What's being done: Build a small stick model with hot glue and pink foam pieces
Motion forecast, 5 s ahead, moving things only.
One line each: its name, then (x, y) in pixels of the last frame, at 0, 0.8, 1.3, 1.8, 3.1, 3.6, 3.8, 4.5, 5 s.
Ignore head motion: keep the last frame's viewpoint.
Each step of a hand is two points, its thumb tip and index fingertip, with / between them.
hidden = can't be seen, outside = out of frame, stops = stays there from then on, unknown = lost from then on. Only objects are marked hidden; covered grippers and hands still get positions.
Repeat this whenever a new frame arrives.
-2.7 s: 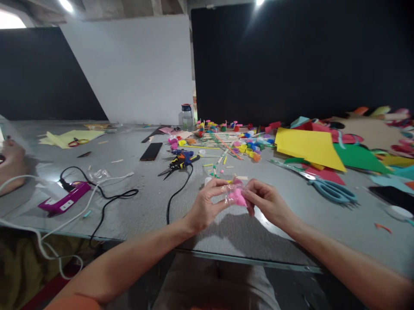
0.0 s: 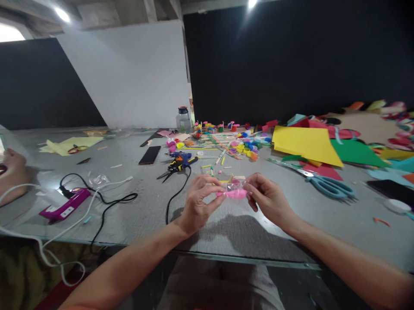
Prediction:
pink foam clay piece: (235, 195) (223, 188) (216, 187) (222, 231) hidden hidden hidden (211, 229) (222, 231)
small clear plastic bag: (235, 187) (238, 183) (262, 172) stops
left hand: (226, 196)/(227, 193) (220, 191)/(220, 189) (216, 185)/(219, 182) (229, 211)/(235, 205) (172, 245)/(208, 206) (158, 253)/(193, 186) (153, 245)/(185, 180) (196, 213)/(213, 186) (219, 240)/(218, 230)
right hand: (242, 182)/(247, 190) (245, 179)/(249, 184) (272, 165)/(272, 166) (204, 242)/(201, 192) outside/(159, 212) (195, 217)/(206, 167) (202, 239)/(203, 172) (211, 241)/(205, 223) (223, 244)/(220, 224)

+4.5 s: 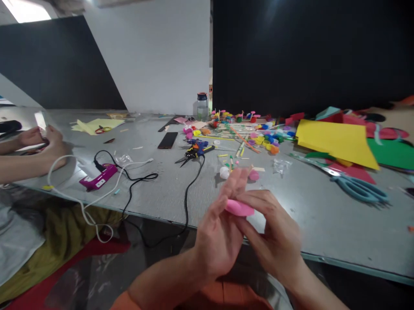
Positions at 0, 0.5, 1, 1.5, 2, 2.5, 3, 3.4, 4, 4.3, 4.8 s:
pink foam clay piece: (239, 208) (248, 212) (251, 216) (256, 221) (294, 205) (257, 206) (249, 208) (245, 212) (244, 215) (240, 216) (224, 204)
small pink foam clay piece: hidden hidden hidden hidden (221, 188) (226, 198) (223, 198) stops
left hand: (225, 193)/(242, 171) (245, 219)/(245, 210) (251, 221)/(247, 216) (247, 224)/(246, 220) (220, 193)/(222, 193) (225, 200)/(227, 203) (241, 215)/(237, 196) (244, 218)/(248, 212) (245, 219)/(251, 218) (243, 218)/(243, 218) (231, 198)/(233, 196)
right hand: (235, 220)/(235, 202) (245, 224)/(247, 206) (250, 224)/(249, 213) (251, 226)/(250, 220) (288, 211)/(294, 208) (261, 204)/(261, 205) (250, 207)/(252, 206) (245, 216)/(247, 211) (246, 215)/(250, 218) (250, 212)/(254, 216) (271, 197)/(264, 192)

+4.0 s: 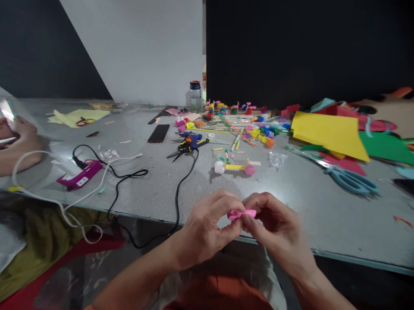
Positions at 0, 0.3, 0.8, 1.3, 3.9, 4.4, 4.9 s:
pink foam clay piece: (240, 214) (236, 215) (218, 202) (226, 204) (239, 232) stops
small pink foam clay piece: hidden hidden (267, 193) (275, 199) stops
left hand: (241, 218)/(248, 218) (239, 217)/(239, 218) (226, 196)/(228, 193) (228, 187)/(233, 195) unknown
right hand: (242, 215)/(247, 217) (246, 210)/(250, 215) (266, 192)/(260, 186) (275, 188)/(273, 191) (268, 247)/(243, 165) (266, 240)/(242, 162) (275, 234)/(238, 161)

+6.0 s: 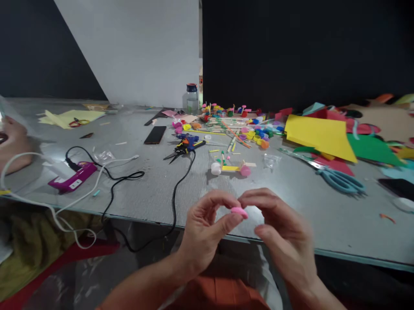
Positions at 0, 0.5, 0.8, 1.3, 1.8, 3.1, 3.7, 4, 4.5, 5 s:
pink foam clay piece: (239, 212) (225, 216) (227, 216) (228, 216) hidden hidden (258, 227) (259, 231) (245, 210) (249, 209)
left hand: (242, 216)/(239, 208) (198, 182)/(235, 176) (203, 180)/(240, 177) (208, 185)/(239, 181) (211, 192)/(256, 186) (210, 207)/(221, 171) (257, 236)/(259, 213) (262, 236)/(264, 228) (243, 207)/(242, 204) (244, 210)/(244, 201)
right hand: (252, 219)/(242, 202) (238, 223)/(231, 217) (239, 224)/(229, 227) (238, 220)/(230, 220) (231, 207)/(223, 160) unknown

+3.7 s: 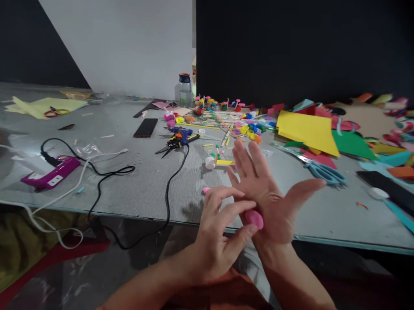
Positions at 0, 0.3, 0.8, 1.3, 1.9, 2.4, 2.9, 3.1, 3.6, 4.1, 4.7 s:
pink foam clay piece: (254, 220) (257, 223) (242, 203) (247, 202) (247, 199) (250, 192) (250, 150) (243, 152) (241, 152) stops
left hand: (253, 228)/(255, 206) (258, 228)/(259, 221) (240, 201)/(238, 197) (240, 203)/(240, 194) (247, 199)/(244, 196) (249, 190)/(247, 192) (247, 169)/(239, 154) (248, 167)/(245, 157) (245, 168)/(246, 161) stops
right hand: (325, 178)/(248, 137) (340, 184)/(253, 139) (266, 201)/(252, 190) (249, 202)/(249, 205) (249, 201)/(249, 201) (251, 190)/(249, 191) (249, 147)/(251, 153) (241, 149)/(245, 153) (239, 150)/(243, 151) (237, 150)/(242, 151) (238, 151)/(240, 154)

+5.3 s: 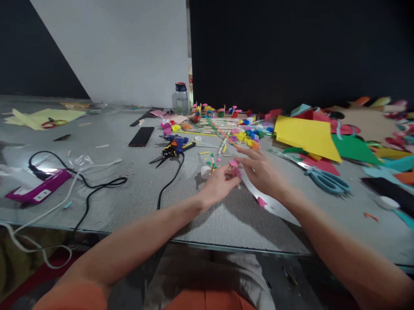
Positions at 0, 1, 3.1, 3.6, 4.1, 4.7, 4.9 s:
small pink foam clay piece: (262, 202) (262, 202) hidden hidden hidden (187, 162) (189, 161)
left hand: (241, 179)/(243, 174) (242, 178)/(241, 176) (269, 218)/(263, 193) unknown
right hand: (244, 163)/(232, 160) (245, 166)/(231, 157) outside/(221, 228) unknown

